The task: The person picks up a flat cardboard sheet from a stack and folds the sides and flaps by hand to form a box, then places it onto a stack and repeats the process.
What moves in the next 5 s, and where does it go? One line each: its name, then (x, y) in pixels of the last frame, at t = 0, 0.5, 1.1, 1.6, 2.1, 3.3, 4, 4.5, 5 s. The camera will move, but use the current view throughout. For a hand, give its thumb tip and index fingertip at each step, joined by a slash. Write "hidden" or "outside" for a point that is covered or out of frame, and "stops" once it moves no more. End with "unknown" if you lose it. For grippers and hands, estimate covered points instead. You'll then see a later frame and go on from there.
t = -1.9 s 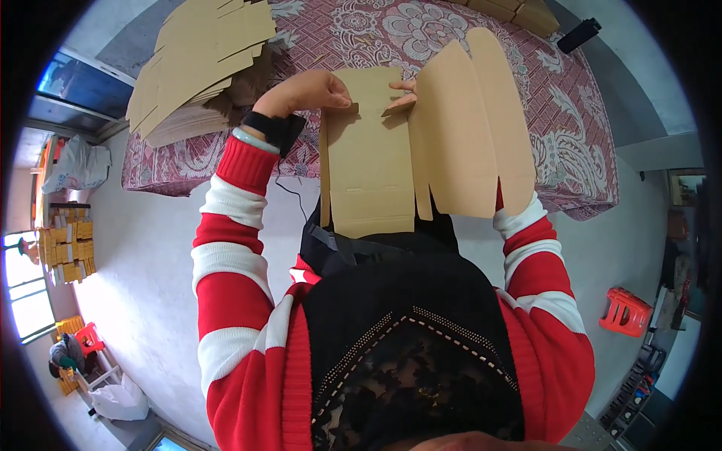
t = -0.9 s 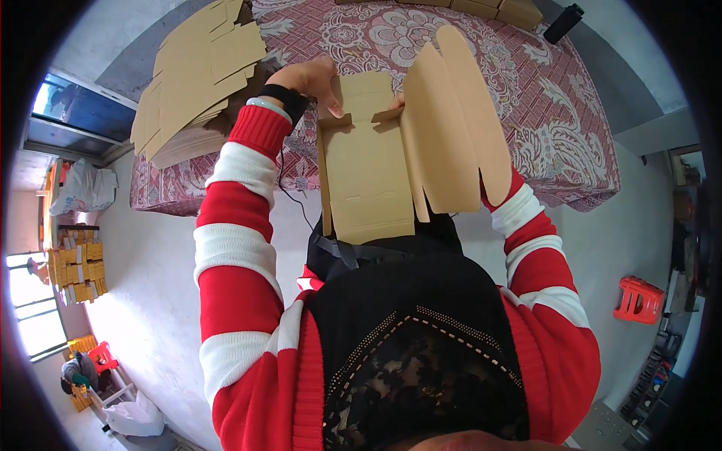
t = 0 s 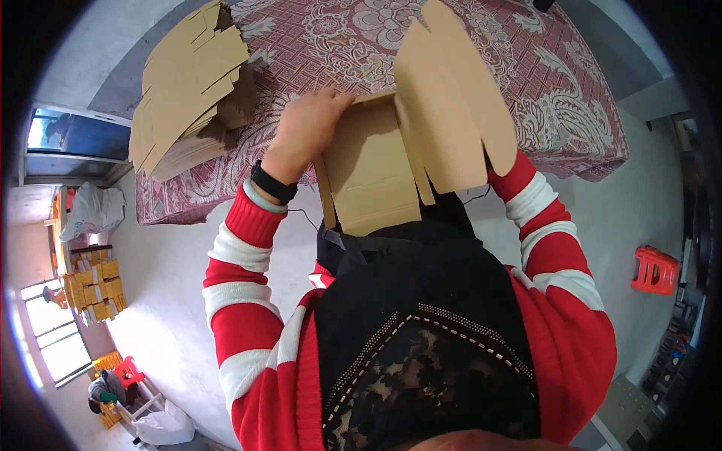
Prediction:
brown cardboard mailer box: (389, 152) (387, 157) (388, 151) (387, 151) (382, 145) (378, 103) (370, 118) (367, 139) (371, 146)
left hand: (335, 117)/(343, 101) (356, 122)/(357, 96) (364, 108)/(358, 98) (367, 109)/(356, 100) (327, 110)/(327, 100) (403, 220)/(405, 177) (295, 109)/(314, 93) (339, 109)/(354, 102) (341, 96)/(345, 85)
right hand: (440, 84)/(421, 82) (409, 97)/(398, 97) (424, 100)/(405, 94) (417, 99)/(399, 98) (427, 94)/(409, 93) (445, 104)/(463, 82) (438, 102)/(437, 74) (413, 114)/(409, 112) (407, 107)/(417, 88)

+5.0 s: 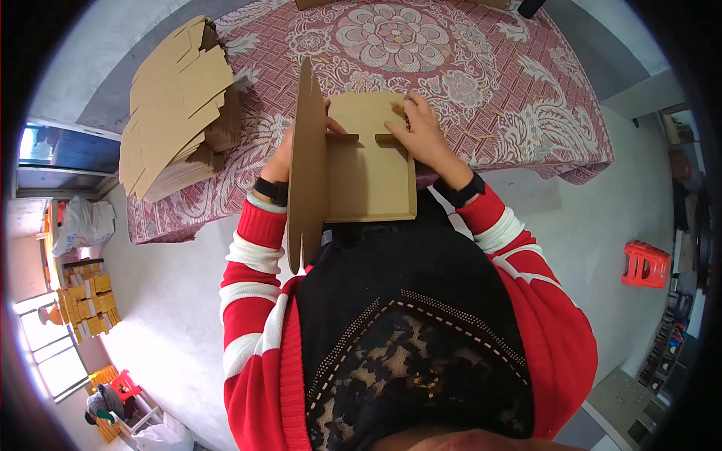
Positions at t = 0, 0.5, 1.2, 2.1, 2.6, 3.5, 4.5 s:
left hand: (325, 117)/(329, 103) (323, 118)/(334, 101) (318, 133)/(329, 121) (314, 132)/(322, 113) (300, 134)/(315, 128) (277, 104)/(293, 80) (304, 162)/(313, 145)
right hand: (390, 123)/(400, 103) (387, 125)/(426, 83) (393, 119)/(399, 103) (399, 135)/(387, 127) (392, 131)/(390, 125) (399, 134)/(379, 122) (362, 147)/(358, 126)

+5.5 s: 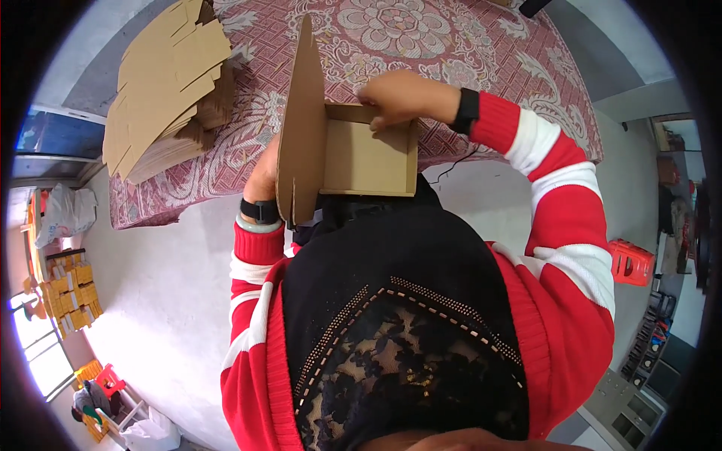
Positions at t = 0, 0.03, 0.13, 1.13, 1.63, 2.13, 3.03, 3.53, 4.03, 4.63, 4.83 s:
brown cardboard mailer box: (347, 149) (350, 148) (352, 148) (348, 148) (341, 132) (348, 101) (351, 110) (359, 118) (373, 124) (377, 127) (377, 129)
left hand: (309, 138)/(317, 122) (309, 135)/(317, 118) (311, 132)/(319, 112) (301, 141)/(313, 123) (301, 146)/(301, 125) (291, 99)/(290, 88) (309, 105)/(290, 88) (266, 140)/(298, 104) (299, 149)/(322, 110) (313, 141)/(325, 110) (322, 144)/(329, 113)
right hand: (368, 112)/(364, 105) (379, 113)/(373, 105) (388, 115)/(383, 107) (358, 111)/(359, 106) (387, 107)/(384, 99) (395, 101)/(401, 83) (388, 64)/(395, 63) (399, 91)/(405, 100) (412, 117)/(398, 103) (436, 78)/(399, 91) (423, 85)/(395, 92)

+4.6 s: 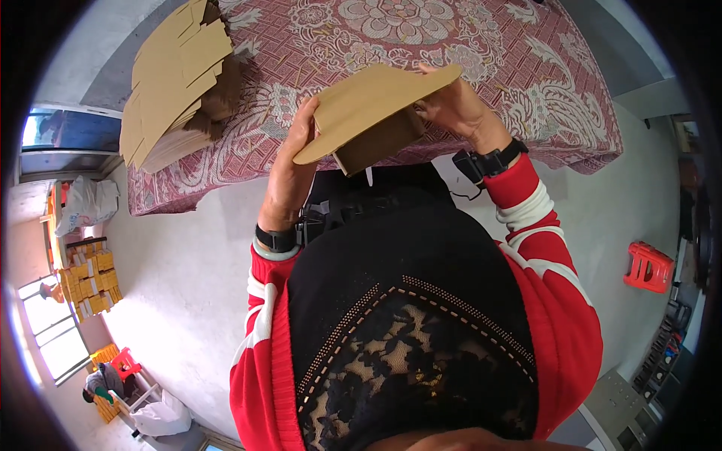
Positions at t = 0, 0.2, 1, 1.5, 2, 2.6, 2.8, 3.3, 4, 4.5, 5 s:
brown cardboard mailer box: (370, 113) (371, 115) (373, 133) (379, 132) (382, 84) (342, 87) (343, 90) (332, 95) (351, 107) stops
left hand: (304, 128)/(320, 99) (313, 130)/(323, 101) (345, 150)/(313, 101) (341, 104)/(333, 75) (337, 118)/(314, 87) (288, 145)/(290, 87) (270, 145)/(288, 88) (260, 130)/(285, 102) (281, 126)/(304, 103) (290, 123)/(306, 99) (267, 120)/(305, 95)
right hand: (428, 61)/(395, 77) (416, 69)/(392, 79) (408, 118)/(396, 84) (455, 148)/(445, 157) (429, 73)/(424, 61) (446, 91)/(456, 52) (465, 77)/(430, 45) (450, 60)/(397, 37) (437, 72)/(396, 52) (435, 78)/(400, 53) (432, 84)/(398, 55)

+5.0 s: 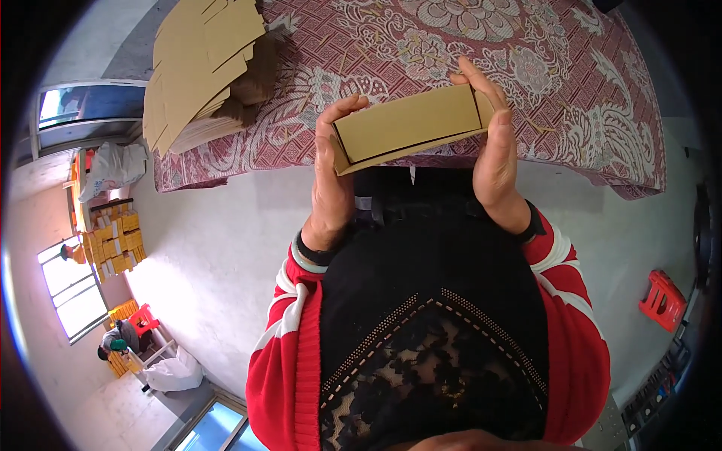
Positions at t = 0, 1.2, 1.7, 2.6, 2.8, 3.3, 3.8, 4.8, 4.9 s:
brown cardboard mailer box: (408, 125) (410, 127) (407, 118) (402, 114) (402, 115) (403, 121) (412, 123) (414, 108) (414, 106)
left hand: (307, 135)/(352, 95) (302, 159)/(322, 129) (343, 155)/(321, 120) (334, 137)/(323, 113) (339, 142)/(326, 117) (353, 150)/(334, 122) (370, 165)/(344, 128) (380, 160)/(352, 129) (379, 158)/(351, 130)
right hand: (506, 116)/(466, 64) (497, 125)/(465, 70) (496, 122)/(466, 69) (500, 133)/(466, 68) (509, 140)/(464, 66) (508, 161)/(475, 70) (471, 155)/(494, 88) (504, 97)/(477, 66) (504, 95)/(475, 65)

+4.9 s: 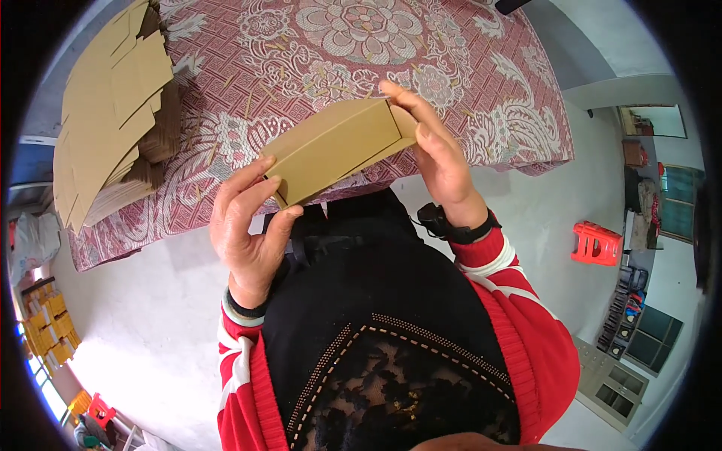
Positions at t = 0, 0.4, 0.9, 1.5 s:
left hand: (305, 206)/(275, 181) (299, 199)/(272, 179) (286, 184)/(254, 163) (264, 152)/(242, 141)
right hand: (424, 122)/(390, 95) (414, 112)/(365, 98) (412, 107)/(368, 87) (370, 81)/(355, 68)

